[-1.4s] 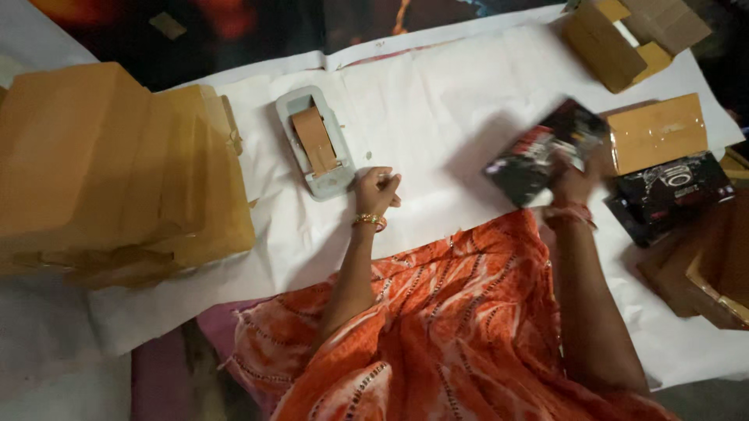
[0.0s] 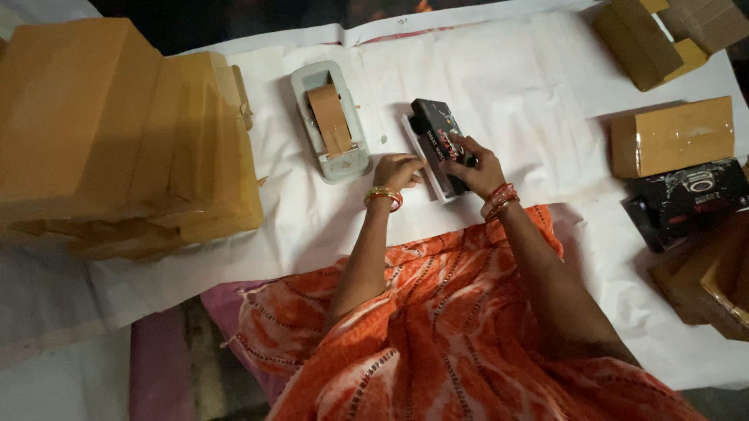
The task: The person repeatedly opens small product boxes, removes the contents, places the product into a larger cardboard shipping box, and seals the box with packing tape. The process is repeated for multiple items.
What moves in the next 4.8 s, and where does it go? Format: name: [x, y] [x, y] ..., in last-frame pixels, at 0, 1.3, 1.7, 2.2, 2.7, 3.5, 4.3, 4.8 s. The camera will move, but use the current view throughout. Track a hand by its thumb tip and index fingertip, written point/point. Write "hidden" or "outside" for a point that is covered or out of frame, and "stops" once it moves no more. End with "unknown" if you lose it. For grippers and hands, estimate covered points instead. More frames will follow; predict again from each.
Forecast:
black ULTRA smartwatch box lid: [442, 145] [511, 118] stops
white plastic tray: [424, 161] [435, 152] [436, 152] [437, 147] [420, 129] [475, 100] [455, 125] [455, 125]
white paper leaflet: hidden [451, 149] [498, 113] [477, 119] [452, 126] [452, 126] hidden hidden
smartwatch body: hidden [416, 122] [416, 122] [416, 122] [412, 118] [405, 111] [406, 130] [402, 127]
black ribbed watch strap: hidden hidden [454, 154] [454, 154] [436, 149] [404, 141] [404, 165] [399, 163]
white charging cable: hidden [439, 168] [439, 168] [439, 168] [431, 161] [419, 150] [417, 172] [454, 145]
left hand: [424, 161]/[422, 161] [422, 163]/[420, 165] [420, 163]/[419, 164] [422, 155]/[419, 155] [395, 112]/[403, 103] [381, 124]/[400, 106] [384, 140]/[404, 123] [380, 138]/[397, 122]
right hand: [446, 169]/[454, 140] [455, 175]/[467, 169] [519, 124]/[535, 113] [479, 162]/[469, 162] [433, 170]/[440, 139] [508, 124]/[517, 118] [424, 188]/[422, 186] [463, 165]/[462, 160]

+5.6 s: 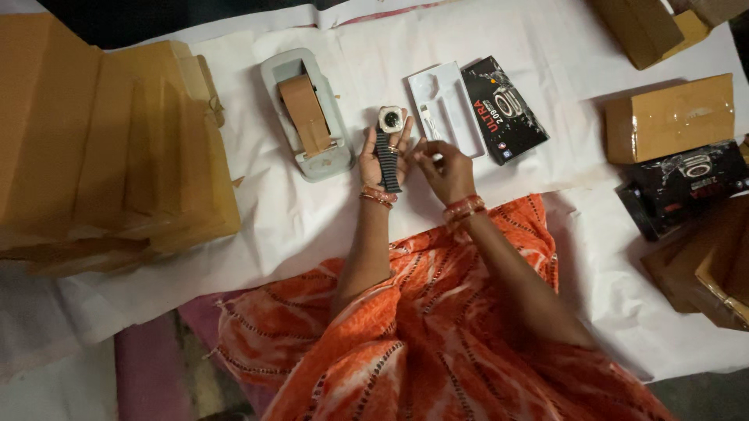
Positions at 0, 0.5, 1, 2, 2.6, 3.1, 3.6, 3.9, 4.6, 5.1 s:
white plastic tray: [445, 112] [445, 112] [445, 112] [445, 112] [445, 112] [445, 112] [445, 112] [445, 112] [438, 119] [403, 120]
smartwatch body: [391, 118] [398, 121] [405, 132] [413, 88] [403, 85] [391, 94] stops
black ribbed watch strap: [387, 160] [385, 159] [384, 158] [377, 156] [373, 155] [372, 148] [413, 135] [457, 96] [446, 124] [426, 129]
left hand: [368, 129]/[389, 113] [376, 129]/[394, 114] [385, 130]/[401, 111] [378, 134]/[393, 115] [377, 132]/[395, 114] [354, 133]/[395, 114] [374, 128]/[403, 119] [383, 133]/[404, 123] [426, 137]/[418, 138] [390, 137]/[396, 137]
right hand: [419, 156]/[422, 149] [412, 128]/[412, 113] [419, 141]/[417, 127] [431, 94]/[440, 87] [437, 105]/[431, 89] [384, 175]/[402, 169] [442, 149]/[439, 140] [481, 115]/[483, 111] [474, 127]/[476, 126] [446, 135]/[453, 123]

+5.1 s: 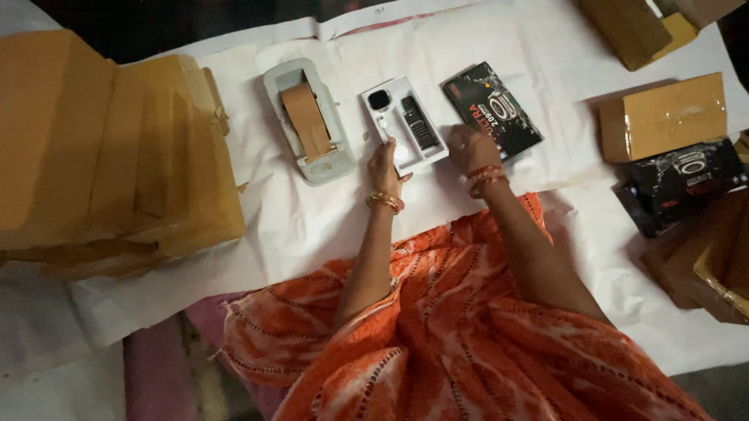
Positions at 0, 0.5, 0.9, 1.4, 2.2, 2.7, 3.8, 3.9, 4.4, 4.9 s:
black ULTRA smartwatch box lid: [493, 110] [493, 110] [493, 110] [493, 110] [490, 109] [436, 121] [413, 135] [416, 144] [420, 152] [434, 160]
white plastic tray: [404, 125] [411, 131] [404, 123] [416, 132] [427, 134] [412, 138] hidden hidden hidden hidden
white paper leaflet: hidden hidden hidden [471, 109] [422, 131] hidden hidden hidden hidden hidden
left hand: [392, 142]/[397, 142] [402, 141]/[407, 145] [392, 143]/[396, 140] [410, 143]/[412, 155] [416, 147]/[415, 149] [416, 149]/[414, 155] [392, 135]/[396, 133] [384, 131]/[382, 128] [398, 135]/[393, 137] [406, 140]/[404, 147]
right hand: [445, 140]/[452, 127] [456, 148]/[456, 142] [440, 163]/[449, 136] [473, 134]/[486, 125] [481, 141]/[506, 101] [438, 148]/[457, 114] [414, 186]/[421, 138] [423, 194]/[426, 144] [428, 201]/[417, 156] [569, 52]/[604, 28]

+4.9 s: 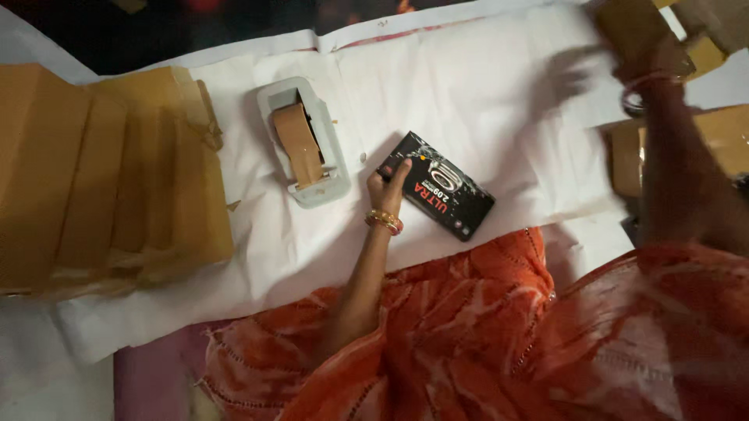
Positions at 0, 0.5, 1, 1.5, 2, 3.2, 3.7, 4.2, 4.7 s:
black ULTRA smartwatch box lid: [435, 186] [441, 193] [458, 176] [464, 47] [451, 88] [436, 130] [453, 152] hidden hidden
small cardboard shipping box: [665, 37] [520, 62] [459, 110] [463, 137] [459, 153] [466, 151] [461, 151] [451, 160] [440, 154]
left hand: [407, 162]/[405, 168] [410, 160]/[407, 175] [401, 144]/[403, 149] [423, 135]/[399, 97] [389, 113]/[391, 113] [406, 118]/[399, 120] [433, 168]/[414, 146] [450, 169]/[437, 105] [449, 166]/[431, 127]
right hand: [584, 69]/[624, 44] [482, 123]/[502, 105] [471, 167]/[467, 150] [480, 64]/[481, 39] [469, 102]/[460, 84] [435, 164]/[441, 155] [511, 141]/[535, 112] [473, 180]/[479, 153] [457, 189]/[468, 155]

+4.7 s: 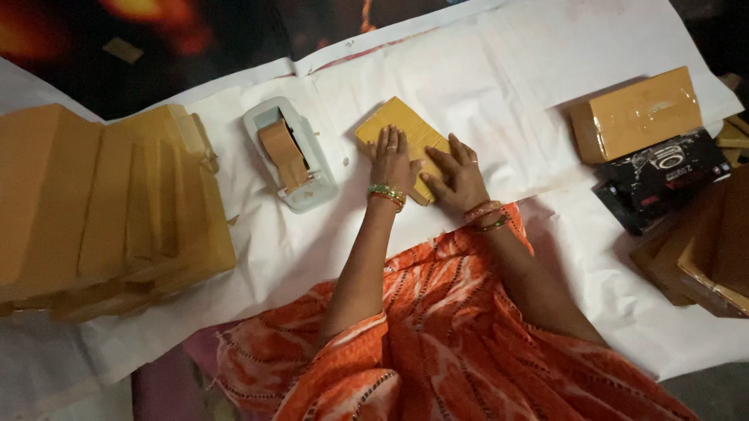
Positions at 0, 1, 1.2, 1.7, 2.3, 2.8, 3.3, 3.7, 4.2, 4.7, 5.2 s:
small cardboard shipping box: [407, 149] [416, 142] [412, 146] [410, 139] [412, 132] [410, 143] [408, 142] [409, 141] [410, 138] [411, 140] [417, 142]
piece of brown packing tape: hidden hidden hidden [301, 189] [367, 154] [418, 127] [417, 133] [417, 136] [417, 139] stops
left hand: [421, 162]/[401, 128] [415, 170]/[407, 143] [408, 171]/[406, 139] [418, 168]/[406, 132] [408, 163]/[404, 129] [411, 178]/[395, 135] [406, 185]/[393, 133] [408, 182]/[380, 123] [415, 189]/[382, 126] [425, 172]/[362, 121] [392, 157]/[355, 135]
right hand: [425, 178]/[433, 147] [361, 151]/[357, 145] [301, 176]/[314, 173] [300, 182]/[307, 176] [329, 186]/[335, 183] [421, 125]/[422, 119] [421, 128]/[437, 88] [399, 153]/[403, 125] [391, 128]/[393, 100] [428, 113]/[437, 91] [439, 118]/[462, 119]

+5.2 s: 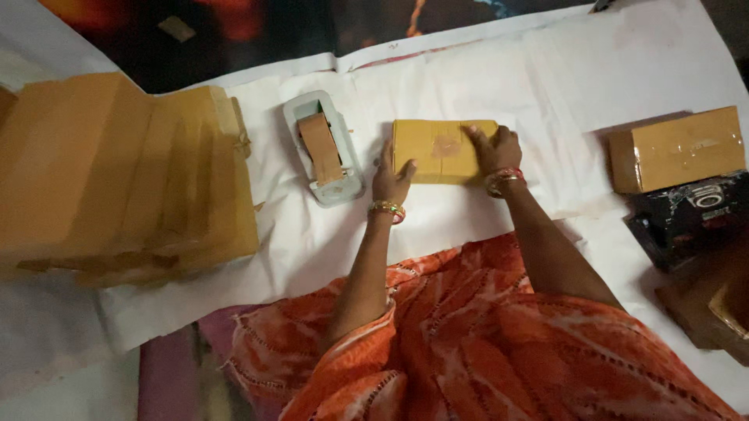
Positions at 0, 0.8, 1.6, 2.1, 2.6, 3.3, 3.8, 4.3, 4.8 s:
small cardboard shipping box: [445, 151] [436, 170] [439, 171] [446, 169] [437, 162] [433, 155] [443, 159] [446, 162] [588, 125]
left hand: [417, 164]/[382, 139] [393, 193]/[409, 177] [397, 188]/[381, 169] [399, 178]/[388, 161] [397, 181]/[392, 174] [413, 188]/[399, 178] [413, 187]/[400, 178] [412, 188]/[405, 180] [409, 186]/[409, 186]
right hand: [468, 129]/[490, 131] [460, 172]/[455, 155] [463, 147]/[495, 136] [481, 170]/[508, 135] [428, 202]/[423, 177] [409, 138]/[421, 106] [439, 208]/[439, 178] [451, 180]/[461, 182] [585, 177]/[645, 146]

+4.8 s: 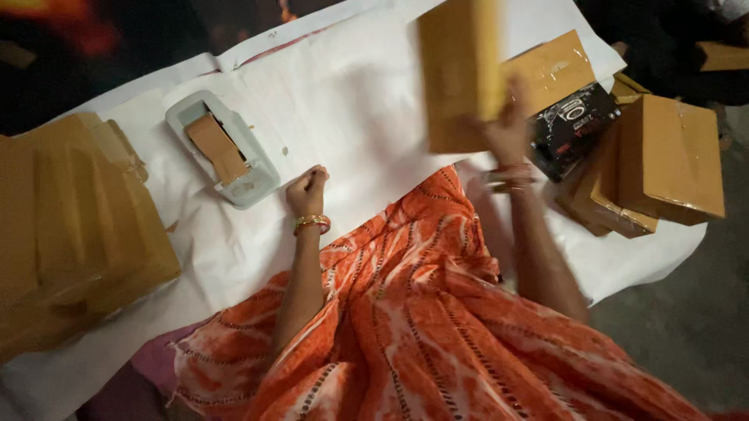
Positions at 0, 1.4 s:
small cardboard shipping box: [461, 72] [676, 161]
right hand: [469, 120]/[509, 82] [525, 117]/[573, 115]

